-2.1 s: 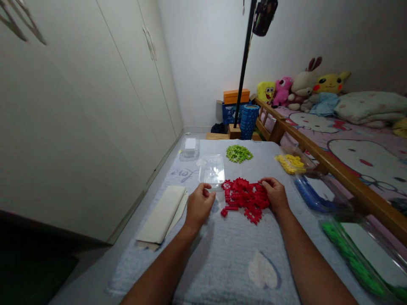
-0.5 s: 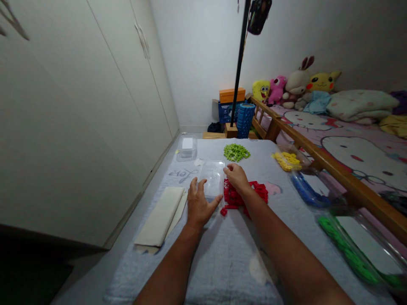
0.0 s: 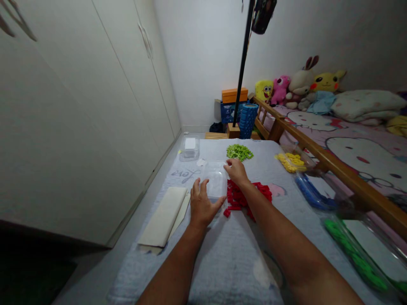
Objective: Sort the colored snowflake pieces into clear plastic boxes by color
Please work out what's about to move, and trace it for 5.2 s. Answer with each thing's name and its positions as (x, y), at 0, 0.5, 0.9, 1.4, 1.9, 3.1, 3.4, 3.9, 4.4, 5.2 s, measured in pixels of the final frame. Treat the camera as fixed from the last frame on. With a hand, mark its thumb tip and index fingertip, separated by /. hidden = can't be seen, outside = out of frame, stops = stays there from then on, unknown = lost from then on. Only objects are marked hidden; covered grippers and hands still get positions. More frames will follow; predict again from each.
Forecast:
clear plastic box: (215, 181) (215, 182) (214, 181) (215, 184) (217, 180) (216, 192) (219, 192) (218, 186) stops
left hand: (221, 195)/(208, 181) (222, 196)/(208, 179) (222, 194)/(208, 180) (220, 192)/(207, 179) (214, 188)/(206, 179) (191, 186)/(182, 176) (196, 183)/(193, 176) (206, 190)/(204, 181) (201, 191)/(201, 182) (205, 191)/(205, 183)
right hand: (225, 165)/(224, 165) (226, 167)/(223, 156) (225, 172)/(224, 157) (222, 178)/(223, 164) (224, 184)/(226, 173) (233, 187)/(230, 181) (235, 189)/(233, 182) (241, 194)/(239, 192) (227, 211)/(227, 201) (239, 196)/(238, 197)

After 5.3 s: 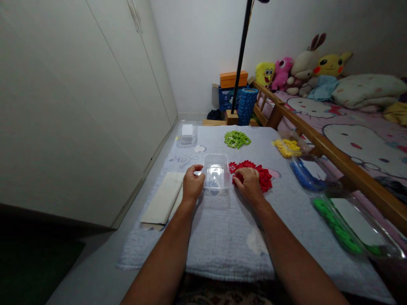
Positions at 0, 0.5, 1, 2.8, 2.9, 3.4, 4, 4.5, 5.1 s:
right hand: (235, 177)/(233, 175) (229, 176)/(228, 175) (234, 169)/(230, 165) (235, 176)/(236, 175) (234, 173)/(235, 173) (223, 173)/(222, 170) (228, 174)/(221, 170) (220, 185)/(217, 188) (211, 184)/(210, 187)

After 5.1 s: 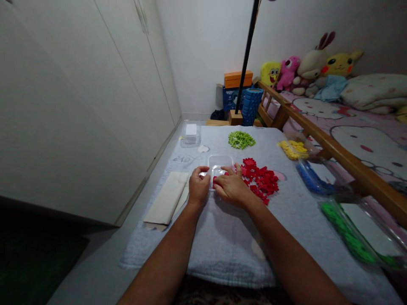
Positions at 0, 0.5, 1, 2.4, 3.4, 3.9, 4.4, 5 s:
red square snowflake piece: hidden hidden hidden hidden hidden hidden (233, 164) (217, 172)
right hand: (215, 185)/(214, 188) (249, 174)/(249, 168) (241, 173)/(241, 169) (230, 164)/(227, 164) (239, 165)/(232, 161) (239, 175)/(240, 170) (233, 169)/(230, 164) (240, 163)/(237, 160)

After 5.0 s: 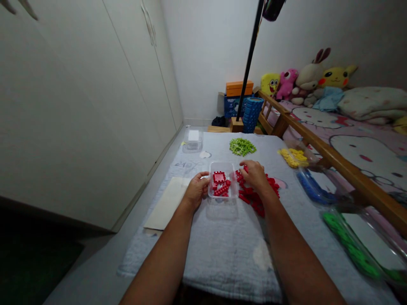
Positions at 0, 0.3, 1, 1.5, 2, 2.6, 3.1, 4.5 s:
red toothed snowflake piece: hidden hidden (238, 169) (226, 170) (224, 177) (224, 177) (224, 177) hidden
right hand: (241, 170)/(238, 166) (237, 178)/(240, 176) (237, 172)/(235, 165) (227, 173)/(225, 167) (252, 168)/(248, 166) (232, 179)/(225, 180) (234, 178)/(225, 178) (225, 176)/(224, 175)

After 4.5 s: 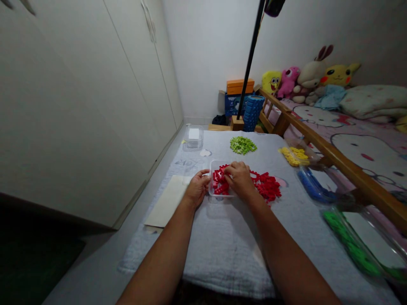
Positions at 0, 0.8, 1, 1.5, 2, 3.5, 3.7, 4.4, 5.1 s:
right hand: (226, 174)/(224, 174) (227, 182)/(223, 186) (229, 182)/(221, 185) (247, 174)/(240, 171) (254, 177)/(251, 176) (250, 183)/(249, 179) (253, 181)/(250, 175) (242, 181)/(240, 178) (248, 179)/(242, 176)

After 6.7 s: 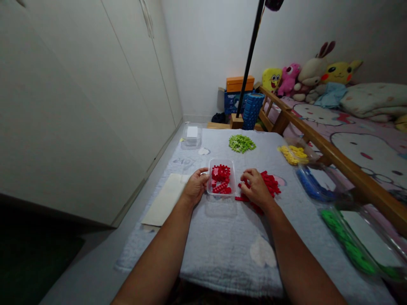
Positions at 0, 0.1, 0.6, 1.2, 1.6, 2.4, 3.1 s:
red ring snowflake piece: hidden hidden (244, 183) (242, 170) (223, 177) (221, 180) (220, 182)
right hand: (243, 183)/(240, 183) (243, 182)/(240, 183) (247, 186)/(243, 179) (248, 173)/(248, 170) (229, 180)/(225, 182) (224, 181)/(220, 183) (244, 181)/(243, 179)

